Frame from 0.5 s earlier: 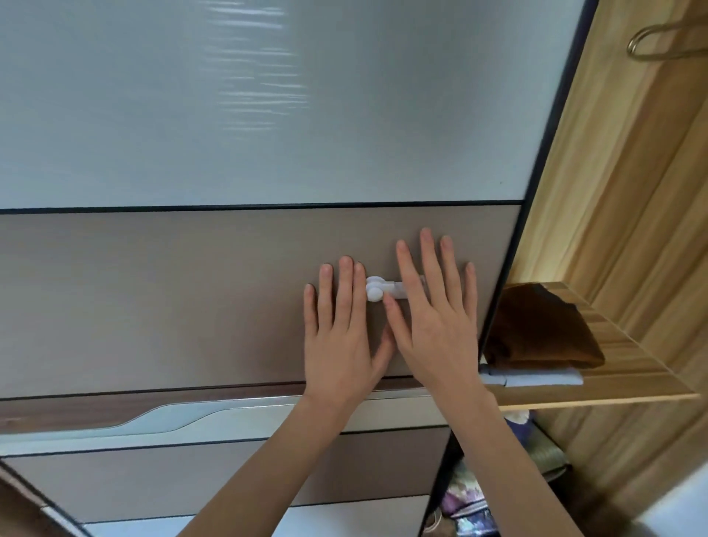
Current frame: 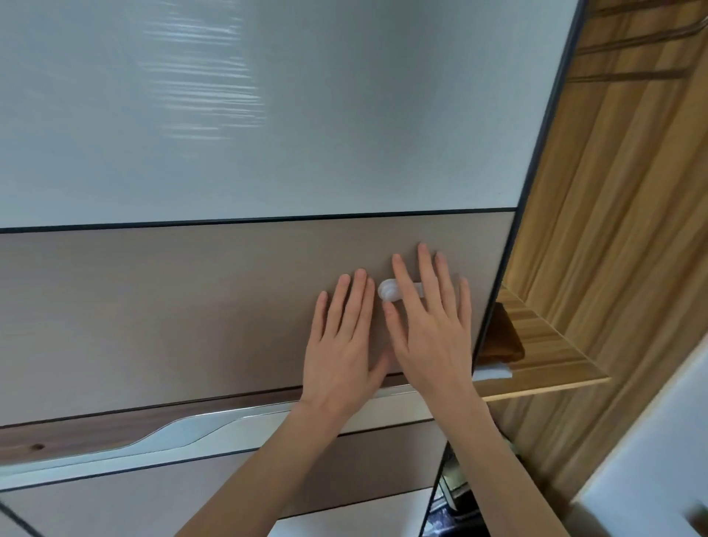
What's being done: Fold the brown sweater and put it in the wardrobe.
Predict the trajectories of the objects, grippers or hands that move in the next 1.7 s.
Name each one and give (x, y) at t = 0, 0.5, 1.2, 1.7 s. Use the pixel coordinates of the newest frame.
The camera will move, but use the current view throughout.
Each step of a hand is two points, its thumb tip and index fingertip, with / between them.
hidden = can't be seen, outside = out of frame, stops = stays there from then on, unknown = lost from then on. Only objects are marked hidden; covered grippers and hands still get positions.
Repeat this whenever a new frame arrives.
grey and beige sliding wardrobe door: (243, 277) (310, 275) (397, 269) (436, 267)
left hand: (385, 339)/(363, 281) (402, 334)/(382, 280) (447, 356)/(438, 306) (474, 352)/(474, 303)
right hand: (392, 301)/(407, 258) (448, 295)/(478, 254) (484, 320)/(510, 277) (512, 330)/(535, 286)

